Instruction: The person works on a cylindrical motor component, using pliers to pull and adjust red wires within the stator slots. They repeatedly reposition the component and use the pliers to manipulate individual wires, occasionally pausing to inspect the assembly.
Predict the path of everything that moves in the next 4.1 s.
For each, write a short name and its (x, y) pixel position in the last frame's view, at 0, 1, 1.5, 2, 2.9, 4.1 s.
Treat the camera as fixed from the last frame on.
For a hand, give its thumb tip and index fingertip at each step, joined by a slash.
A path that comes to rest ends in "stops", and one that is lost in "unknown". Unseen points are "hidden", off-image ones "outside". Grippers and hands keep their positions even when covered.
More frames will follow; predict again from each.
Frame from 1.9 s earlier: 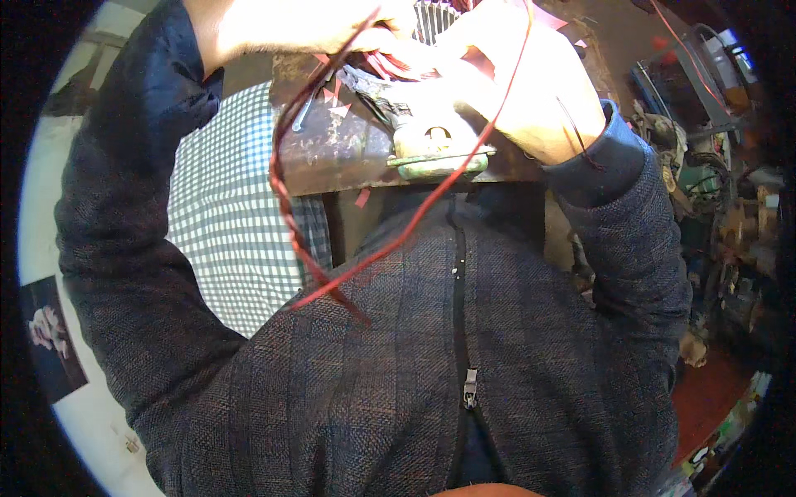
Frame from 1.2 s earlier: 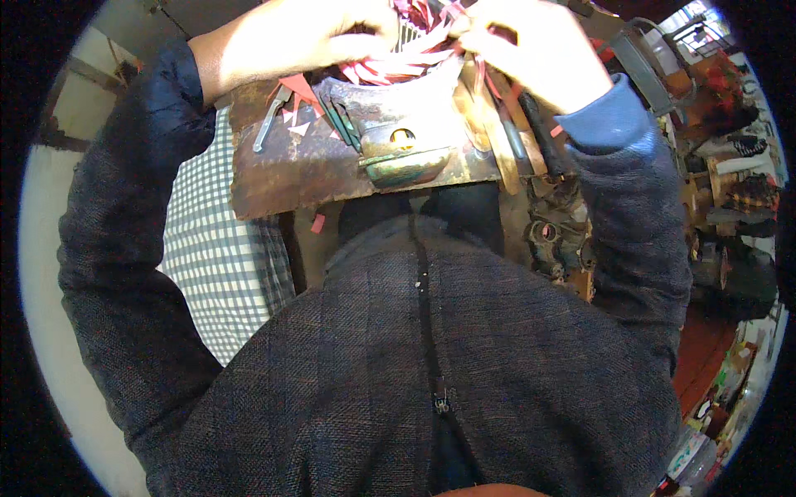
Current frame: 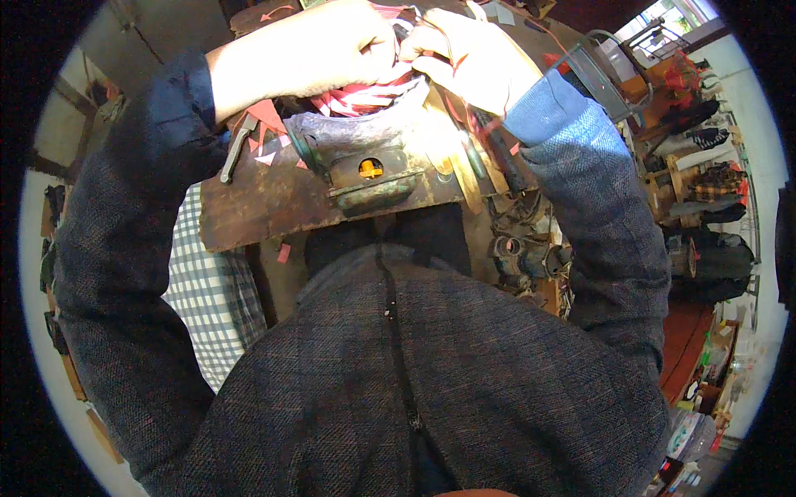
bundle of red lead wires: (408, 27) (414, 26) (407, 30) (400, 26) (279, 7) (321, 12)
left hand: (383, 70)/(365, 74) (365, 59)/(356, 65) (389, 64)/(365, 66) (391, 56)/(373, 67) unknown
right hand: (425, 63)/(424, 50) (439, 44)/(430, 36) (415, 47)/(401, 39) (421, 53)/(411, 38) (444, 209)/(442, 192) (341, 22)/(347, 18)

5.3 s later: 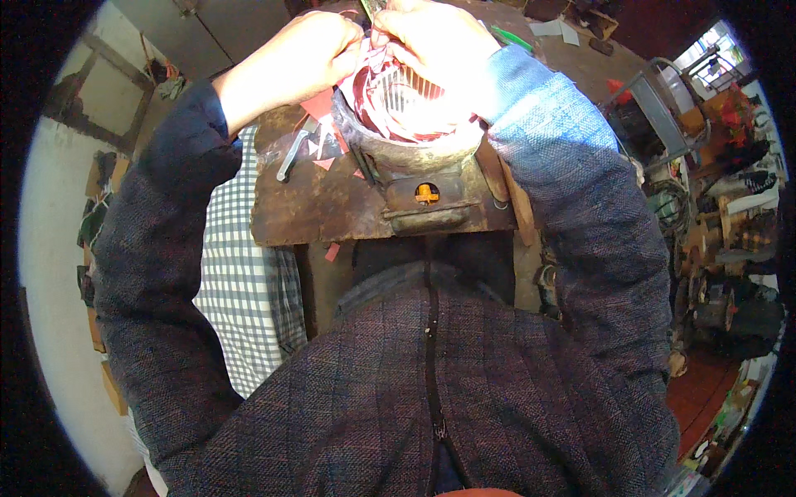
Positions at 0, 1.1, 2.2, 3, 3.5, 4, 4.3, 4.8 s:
bundle of red lead wires: (371, 30) (369, 27) (363, 40) (366, 34) (399, 7) (406, 7) (406, 7) (408, 18)
left hand: (362, 55)/(345, 52) (348, 54)/(336, 53) (351, 61)/(340, 70) (352, 73)/(337, 81) (374, 32)/(372, 33) (386, 35)/(387, 39) (384, 33)/(388, 35) (387, 34)/(379, 36)
right hand: (386, 43)/(388, 43) (384, 43)/(382, 36) (379, 57)/(373, 43) (382, 54)/(376, 50) (442, 41)/(447, 34) (428, 39)/(440, 24) (421, 38)/(430, 23) (419, 39)/(422, 32)

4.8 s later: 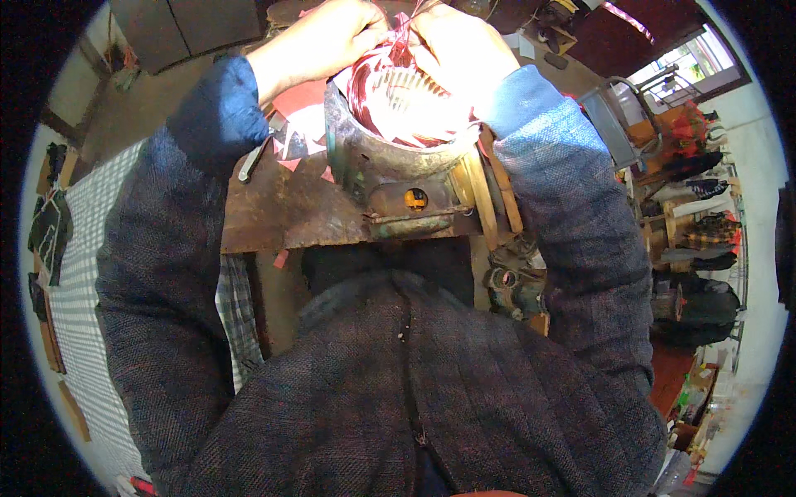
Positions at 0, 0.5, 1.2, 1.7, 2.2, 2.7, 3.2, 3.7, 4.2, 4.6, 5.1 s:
bundle of red lead wires: (405, 22) (412, 15) (433, 5) (422, 16) (413, 23) (413, 26) (425, 22) (470, 2) (480, 19) (482, 21) (493, 18)
left hand: (381, 35)/(369, 35) (383, 32)/(375, 42) (407, 26)/(413, 34) (393, 26)/(391, 36) (393, 32)/(397, 31) (392, 34)/(403, 34) (397, 37)/(382, 46) (423, 31)/(424, 44) (430, 44)/(432, 55) (428, 40)/(427, 48) (445, 51)/(447, 58)
right hand: (414, 44)/(417, 38) (424, 49)/(429, 46) (436, 40)/(444, 31) (428, 42)/(447, 42) (430, 46)/(449, 42) (421, 45)/(428, 41) (423, 44)/(434, 32) (453, 43)/(465, 41) (449, 54)/(464, 50) (449, 50)/(463, 43) (468, 54)/(480, 52)

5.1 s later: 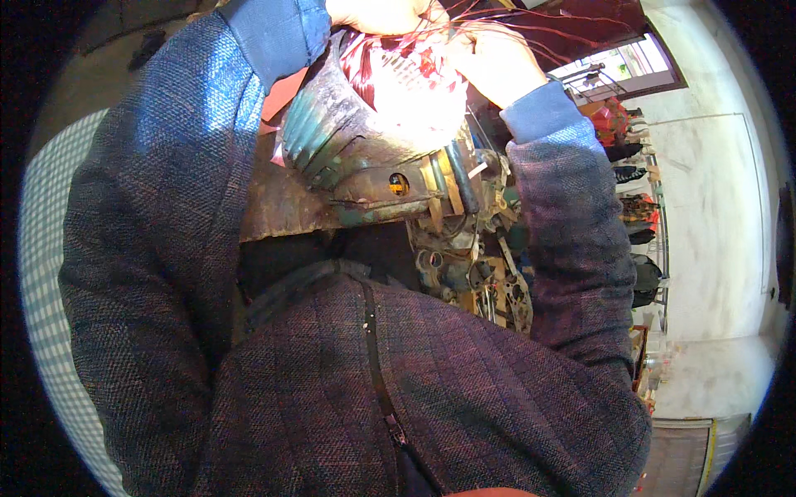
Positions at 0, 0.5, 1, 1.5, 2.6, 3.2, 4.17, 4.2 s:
bundle of red lead wires: (479, 20) (473, 36) (480, 28) (403, 13) hidden hidden hidden hidden
long flat bamboo stick: (430, 193) (430, 193) (430, 193) (430, 193) (430, 193) (447, 159) (464, 140) (463, 139)
left hand: (428, 42)/(426, 49) (431, 43)/(431, 52) (427, 44)/(420, 49) outside (415, 88)/(412, 81) (400, 94)/(397, 83) (403, 98)/(396, 88) (405, 99)/(397, 90)
right hand: (448, 49)/(456, 47) (444, 55)/(452, 59) (447, 46)/(453, 48) (474, 89)/(470, 78) (506, 162)/(505, 149) (443, 210)/(451, 195) (451, 186)/(463, 167) (446, 188)/(457, 170)

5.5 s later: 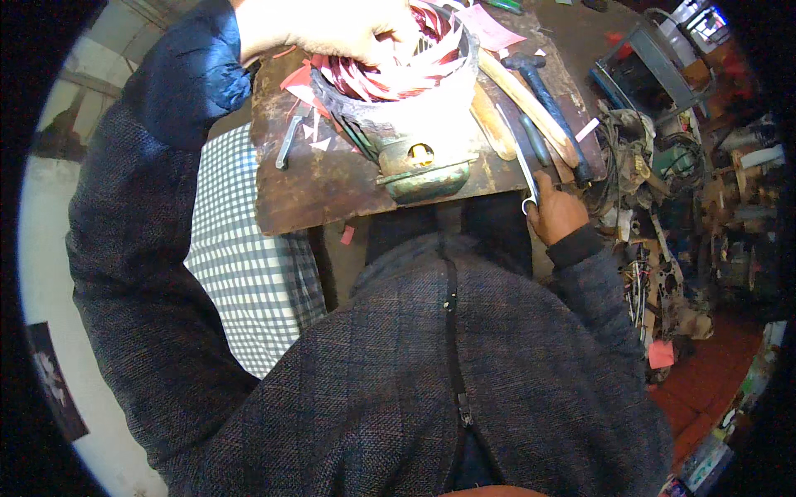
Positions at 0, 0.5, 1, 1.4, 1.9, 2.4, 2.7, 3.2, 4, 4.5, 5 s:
motor stator with red windings: (398, 94) (398, 94) (398, 94) (398, 94) (398, 94) (398, 94) (392, 91) (380, 92) (405, 97) stops
bundle of red lead wires: hidden hidden outside (260, 17) outside outside outside outside hidden hidden hidden
long metal scissors: (520, 159) (563, 198) (572, 108) (561, 52) outside outside outside outside (545, 15) (559, 41) (510, 130)
left hand: (394, 64)/(375, 59) (391, 59)/(380, 54) (363, 21)/outside (185, 33)/(193, 12) (68, 171)/(67, 158) (279, 198)/(270, 164) (297, 81)/(310, 67) (285, 73)/(324, 46) (307, 32)/(355, 30) (262, 70)/(251, 28) (329, 63)/(345, 46)
right hand: (534, 206)/(543, 182) (579, 237)/(587, 221) (538, 166)/(543, 147) (527, 111)/(523, 98) (488, 44)/(492, 39) (461, 10)/(463, 11) outside/(438, 6) (420, 1)/(410, 12) (496, 59)/(503, 43) (573, 167)/(566, 130) (579, 211)/(566, 162)

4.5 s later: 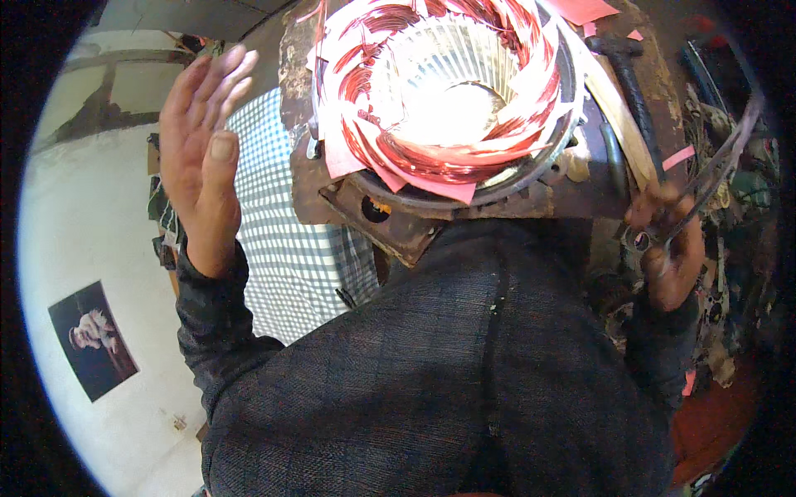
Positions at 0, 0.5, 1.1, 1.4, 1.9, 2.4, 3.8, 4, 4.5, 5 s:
motor stator with red windings: (442, 109) (442, 109) (450, 119) (453, 113) (452, 132) (454, 139) (457, 125) stops
long metal scissors: (706, 193) (566, 239) (599, 191) (593, 190) (612, 175) (615, 168) (580, 195) (584, 214) (573, 210) (569, 241)
left hand: (226, 126)/(209, 55) (301, 112)/(320, 78) (398, 126)/(387, 128) (407, 121)/(386, 118) (415, 166)/(413, 142) (364, 187)/(414, 184) (391, 136)/(400, 122) (386, 138)/(399, 123) (387, 135)/(393, 113) (386, 132)/(402, 108)
right hand: (645, 247)/(655, 181) (638, 273)/(641, 223) (691, 282)/(700, 229) (704, 290)/(708, 236) (716, 289)/(722, 236) (723, 277)/(730, 225) (659, 309)/(661, 260) (648, 331)/(636, 265) (629, 331)/(621, 254) (608, 374)/(608, 296)

